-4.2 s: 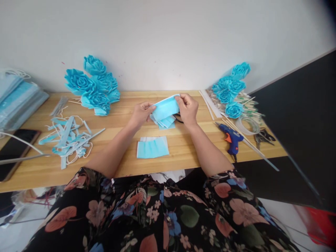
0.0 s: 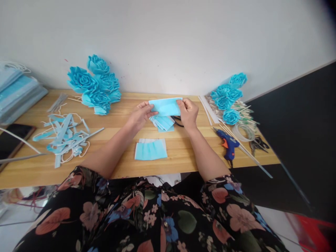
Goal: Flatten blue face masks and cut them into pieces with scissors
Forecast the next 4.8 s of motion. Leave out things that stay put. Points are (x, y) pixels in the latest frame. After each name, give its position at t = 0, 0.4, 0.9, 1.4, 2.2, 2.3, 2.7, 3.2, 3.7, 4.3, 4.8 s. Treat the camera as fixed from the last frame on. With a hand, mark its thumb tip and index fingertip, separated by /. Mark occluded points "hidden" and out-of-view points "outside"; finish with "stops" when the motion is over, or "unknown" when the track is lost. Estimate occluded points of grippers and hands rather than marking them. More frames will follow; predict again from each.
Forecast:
blue and white face mask piece: (165, 106) (165, 107) (165, 107) (165, 107) (166, 107) (167, 107) (166, 107) (162, 108) (155, 99) (154, 107) (161, 114)
left hand: (156, 104)/(152, 107) (156, 103)/(153, 107) (156, 103)/(152, 107) (157, 103)/(152, 108) (157, 103)/(153, 108) (157, 103)/(153, 108) (156, 103)/(152, 108) (156, 103)/(149, 109) (139, 92)/(142, 97) (140, 92)/(152, 93) (145, 93)/(156, 97)
right hand: (178, 99)/(181, 109) (177, 99)/(181, 109) (177, 100)/(179, 108) (178, 99)/(180, 108) (180, 97)/(179, 104) (180, 97)/(179, 104) (179, 97)/(178, 104) (176, 100)/(174, 103) (176, 102)/(175, 104) (182, 98)/(177, 93) (168, 107)/(166, 107)

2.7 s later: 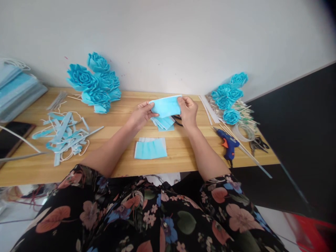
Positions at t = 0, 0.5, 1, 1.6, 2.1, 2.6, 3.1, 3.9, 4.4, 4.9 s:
blue and white face mask piece: (166, 106) (162, 107) (156, 98) (154, 106) (161, 113) (159, 108) (158, 111) (160, 112) (157, 108) (159, 106)
left hand: (157, 101)/(153, 107) (156, 102)/(149, 108) (139, 90)/(142, 96) (141, 90)/(152, 92) (145, 91)/(156, 96) (147, 95)/(145, 105) (146, 97)/(146, 106) (149, 95)/(147, 103) (144, 93)/(142, 104) (152, 99)/(153, 100)
right hand: (179, 96)/(178, 103) (176, 99)/(174, 102) (177, 101)/(176, 103) (183, 97)/(177, 92) (168, 106)/(166, 106) (173, 101)/(177, 111) (173, 101)/(176, 112) (179, 99)/(181, 111) (177, 99)/(169, 111) (173, 100)/(177, 111)

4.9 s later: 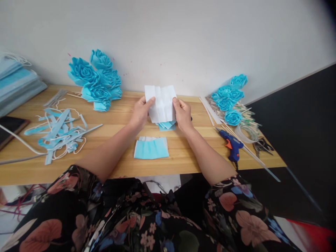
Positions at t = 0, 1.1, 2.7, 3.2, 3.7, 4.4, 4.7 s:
blue and white face mask piece: (161, 104) (167, 108) (166, 112) (160, 110) (162, 104) (161, 102) (161, 101)
left hand: (154, 96)/(155, 98) (160, 100)/(158, 101) (155, 96)/(152, 107) unknown
right hand: (176, 97)/(179, 109) (183, 94)/(185, 107) (182, 94)/(183, 107) (179, 96)/(178, 110) (175, 98)/(180, 110) (180, 96)/(181, 110) (176, 97)/(177, 109)

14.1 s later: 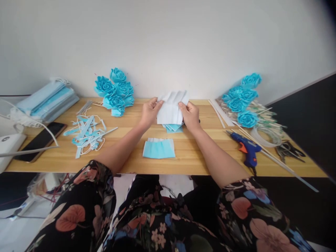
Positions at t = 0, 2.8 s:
blue and white face mask piece: (171, 107) (185, 106)
right hand: (181, 102)/(183, 110) (188, 99)/(185, 107)

